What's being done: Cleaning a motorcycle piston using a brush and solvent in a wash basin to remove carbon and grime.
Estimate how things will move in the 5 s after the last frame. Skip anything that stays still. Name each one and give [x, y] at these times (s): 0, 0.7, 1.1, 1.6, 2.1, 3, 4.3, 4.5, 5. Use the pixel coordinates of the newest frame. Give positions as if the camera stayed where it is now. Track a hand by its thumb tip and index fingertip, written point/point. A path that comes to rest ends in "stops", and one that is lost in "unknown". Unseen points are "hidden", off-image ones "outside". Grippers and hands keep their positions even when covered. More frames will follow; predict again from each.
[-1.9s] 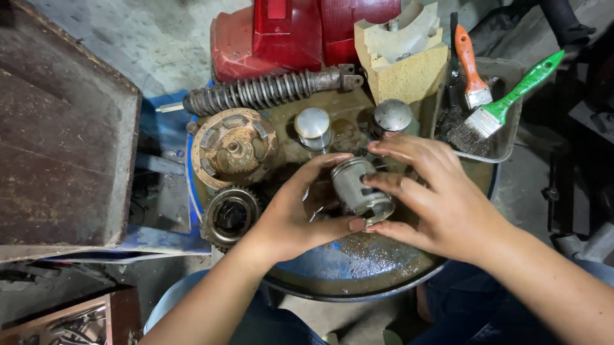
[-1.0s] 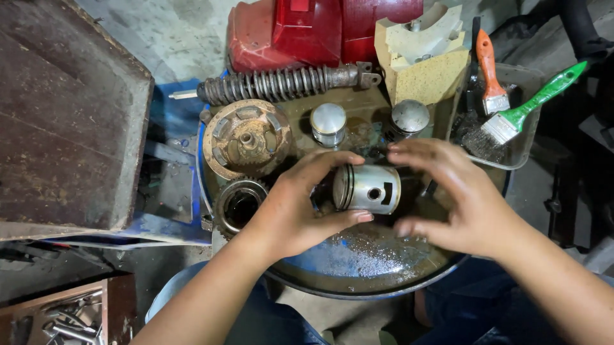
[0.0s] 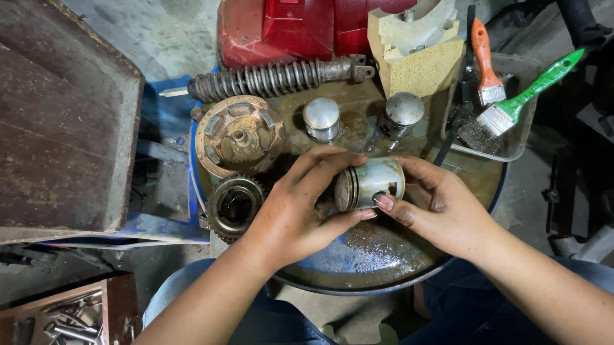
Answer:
metal piston with stained crown: [370, 184] [372, 186] [372, 185] [358, 174] [371, 124] [361, 113] stops
shiny silver piston: [322, 120] [322, 120] [322, 120] [322, 120] [323, 120] [324, 121] [387, 184] [386, 184] [379, 180]
left hand: [369, 215]/[362, 159] [372, 218]/[362, 160] [371, 218]/[360, 160] [353, 199]/[344, 149] [361, 143]/[372, 109] [325, 143]/[321, 107] [370, 202]/[379, 152] [356, 202]/[377, 149] [378, 212]/[377, 154]
right hand: [382, 203]/[372, 166] [384, 202]/[378, 167] [382, 202]/[376, 169] [439, 150]/[439, 95] [451, 128]/[458, 78] [440, 132]/[443, 85] [383, 214]/[396, 160] [389, 219]/[396, 161] [381, 212]/[390, 167]

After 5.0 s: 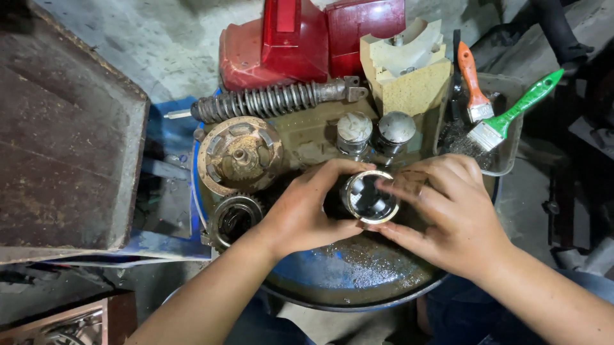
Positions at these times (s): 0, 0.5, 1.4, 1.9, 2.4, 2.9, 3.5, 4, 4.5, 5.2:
shiny silver piston: [369, 196] [364, 187] [361, 170] [368, 176] [369, 172] [374, 176] [373, 176] [372, 190] [373, 184] [375, 186]
left hand: [371, 228]/[369, 172] [356, 199]/[351, 162] [367, 198]/[351, 154] [365, 201]/[365, 168] [365, 204]/[357, 152] [357, 205]/[359, 160] [363, 215]/[352, 152] [356, 216]/[364, 167] [362, 219]/[354, 159] [346, 205]/[366, 190]
right hand: [374, 228]/[381, 184] [378, 223]/[371, 207] [391, 184]/[389, 179] [389, 188]/[376, 182] [394, 200]/[385, 187] [396, 199]/[386, 175] [394, 206]/[389, 202] [401, 222]/[391, 220] [394, 216]/[387, 200] [396, 193]/[391, 190]

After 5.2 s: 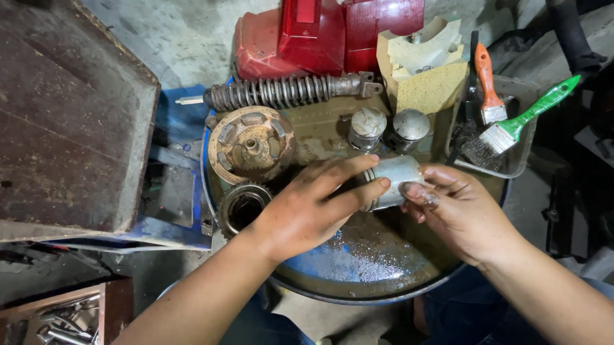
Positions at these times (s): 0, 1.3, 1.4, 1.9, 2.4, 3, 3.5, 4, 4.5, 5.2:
shiny silver piston: [391, 182] [365, 187] [365, 188] [368, 203] [362, 204] [350, 211] [344, 201] [347, 197] [346, 190] [343, 181]
thin black cleaning brush: [472, 79] [472, 79] [472, 79] [472, 79] [472, 79] [467, 68] [458, 76] [418, 139] [406, 162] [415, 162]
left hand: [360, 200]/[382, 186] [372, 224]/[367, 167] [374, 225]/[369, 170] [370, 227]/[373, 181] [362, 232]/[363, 179] [350, 238]/[351, 183] [348, 229]/[347, 179] [352, 225]/[349, 176] [353, 216]/[348, 167] [350, 202]/[334, 156]
right hand: [408, 191]/[403, 188] [394, 220]/[387, 194] [393, 220]/[389, 193] [394, 237]/[394, 212] [487, 101]/[486, 90] [477, 81]/[484, 90] [474, 94]/[474, 86] [420, 148]/[417, 151] [388, 183]/[387, 173] [403, 176]/[403, 168]

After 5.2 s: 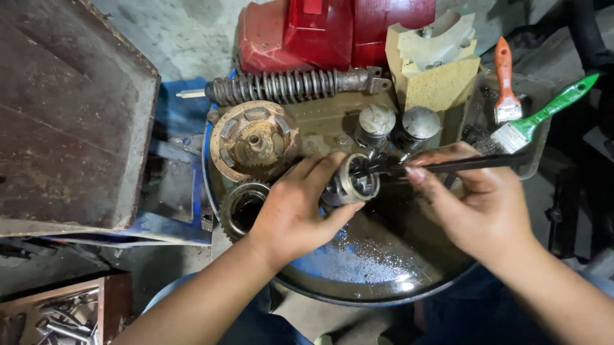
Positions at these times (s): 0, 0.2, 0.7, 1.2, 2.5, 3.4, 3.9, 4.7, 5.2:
shiny silver piston: [351, 181] [343, 177] [352, 203] [367, 215] [365, 226] [369, 230] [366, 224] stops
thin black cleaning brush: [439, 167] [493, 147] [525, 280] [457, 226] [401, 163] [423, 153] [431, 152] [425, 158] [412, 169]
left hand: [359, 203]/[343, 155] [354, 198]/[341, 154] [369, 226]/[353, 176] [385, 241]/[366, 187] [382, 248]/[359, 197] [385, 254]/[363, 202] [384, 248]/[357, 195] [386, 249]/[356, 195] [387, 253]/[360, 198]
right hand: [414, 177]/[415, 169] [465, 148]/[467, 136] [474, 179]/[461, 168] [412, 195]/[409, 190] [416, 196]/[407, 199] [434, 187]/[426, 189] [441, 185]/[437, 187] [424, 193]/[417, 193] [409, 206]/[400, 202]

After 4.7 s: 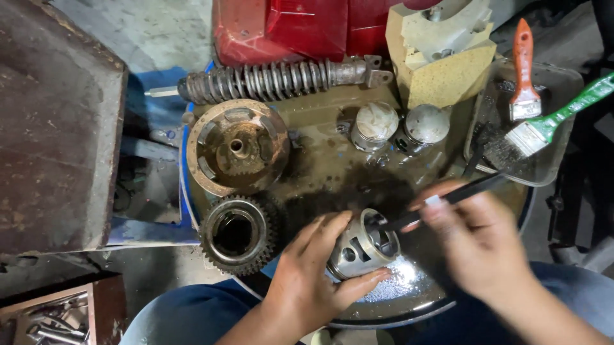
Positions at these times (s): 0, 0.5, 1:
thin black cleaning brush: [438, 203] [426, 213] [453, 213]
right hand: [427, 208]/[419, 207] [411, 225]/[400, 218] [442, 219]/[432, 216]

